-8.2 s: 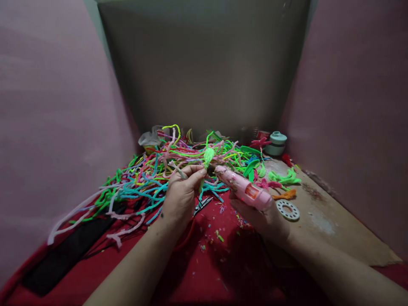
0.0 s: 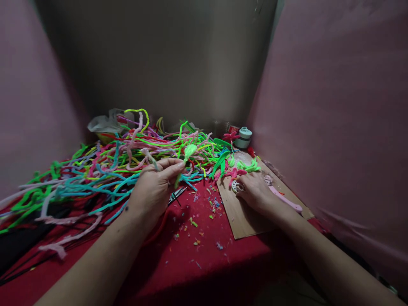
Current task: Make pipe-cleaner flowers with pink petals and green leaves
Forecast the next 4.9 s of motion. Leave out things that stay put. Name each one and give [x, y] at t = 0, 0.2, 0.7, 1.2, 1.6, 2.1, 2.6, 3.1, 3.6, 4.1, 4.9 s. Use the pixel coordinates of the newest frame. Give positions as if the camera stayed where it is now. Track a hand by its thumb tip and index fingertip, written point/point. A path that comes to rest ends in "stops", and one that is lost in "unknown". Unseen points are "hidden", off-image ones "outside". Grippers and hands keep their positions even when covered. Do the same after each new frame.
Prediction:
light green pipe-cleaner leaf: [189, 151] [194, 153] [201, 155] [209, 156] [211, 156] [211, 154] [212, 156] [213, 159] [215, 159] [215, 162] [214, 164]
thin dark stem with pink bud: [156, 166] [162, 169] [168, 172] [181, 171] [191, 170] [200, 175] [199, 174] [199, 174] [200, 172] hidden hidden
left hand: [187, 165]/[183, 165] [191, 166]/[188, 167] [196, 170]/[193, 173] unknown
right hand: [240, 190]/[239, 186] [232, 185]/[230, 186] [194, 171]/[195, 173] [203, 168]/[204, 168] [204, 167]/[208, 165] [203, 168]/[207, 167] [203, 170]/[208, 169] [201, 174]/[206, 173] stops

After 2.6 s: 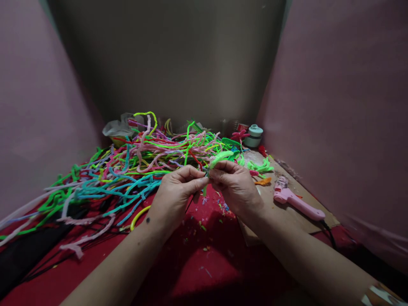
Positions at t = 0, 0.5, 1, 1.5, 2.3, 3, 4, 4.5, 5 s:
light green pipe-cleaner leaf: [220, 157] [221, 160] [222, 160] [223, 163] [222, 165] [180, 137] [150, 135] [154, 136] [155, 137]
thin dark stem with pink bud: [207, 176] [206, 177] [207, 174] hidden hidden [191, 179] [170, 183] [174, 182] [174, 183]
left hand: [210, 179]/[204, 182] [210, 183]/[203, 184] [209, 178]/[208, 181] [205, 183]/[207, 183] [208, 181]/[210, 183] [195, 167]/[193, 174] [168, 166]/[166, 175] [173, 169]/[173, 176] [173, 165]/[170, 175]
right hand: [210, 172]/[216, 171] [208, 176]/[213, 175] [210, 174]/[214, 176] [209, 173]/[213, 176] [210, 175]/[216, 176] [209, 173]/[208, 163] [191, 176]/[191, 177] [196, 179]/[195, 181] [196, 180]/[197, 182]

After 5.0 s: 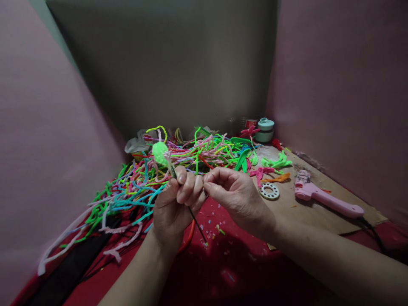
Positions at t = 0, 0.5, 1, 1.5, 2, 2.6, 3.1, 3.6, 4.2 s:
light green pipe-cleaner leaf: [160, 153] [161, 153] [164, 153] [165, 154] [166, 154] [168, 154] [170, 154] [172, 154] [191, 152]
thin dark stem with pink bud: [182, 192] [181, 192] [182, 192] [183, 191] [184, 192] [186, 192] [187, 193] [189, 193] [198, 187]
left hand: [179, 176]/[179, 185] [180, 179]/[178, 184] [183, 178]/[179, 185] [181, 178]/[179, 185] [182, 178]/[180, 185] [185, 179]/[182, 185] [187, 182]/[185, 186] [190, 181]/[188, 186] [203, 176]/[197, 179]
right hand: [204, 186]/[206, 188] [206, 183]/[206, 185] [203, 185]/[207, 186] [202, 188]/[209, 184] [205, 186]/[210, 183] [206, 185]/[211, 182] [208, 186]/[211, 181] [211, 185]/[211, 180] [263, 141]/[260, 147]

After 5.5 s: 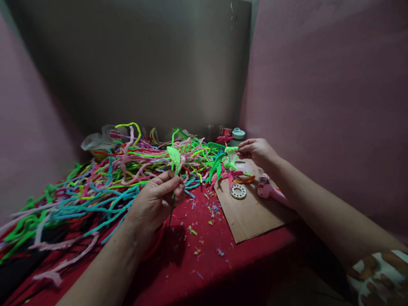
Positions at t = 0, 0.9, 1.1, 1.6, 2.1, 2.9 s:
pink hot glue gun: [273, 192] [273, 192] [273, 192] [273, 192] [266, 185] [270, 167]
light green pipe-cleaner leaf: [175, 156] [185, 166] [183, 166] [192, 166] [179, 158] [173, 157]
thin dark stem with pink bud: [175, 192] [188, 198] [183, 200] [188, 201] [185, 196] [183, 195]
light green pipe-cleaner leaf: [231, 153] [188, 161] [182, 158] [206, 169] [207, 175] [202, 170]
left hand: [182, 180]/[175, 183] [195, 188]/[195, 191] [193, 186]/[194, 191] [199, 192]/[199, 197] [193, 184]/[190, 189] [187, 179]/[183, 183]
right hand: [238, 150]/[240, 146] [204, 178]/[209, 177] [196, 190]/[198, 188] [209, 168]/[211, 171] [259, 187]/[254, 178] [259, 180]/[257, 163]

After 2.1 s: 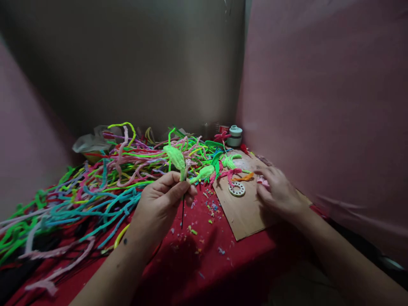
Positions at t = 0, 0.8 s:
pink hot glue gun: [265, 182] [268, 163]
left hand: [191, 183]/[188, 189] [185, 179]/[181, 183]
right hand: [258, 184]/[252, 174] [257, 176]/[255, 160]

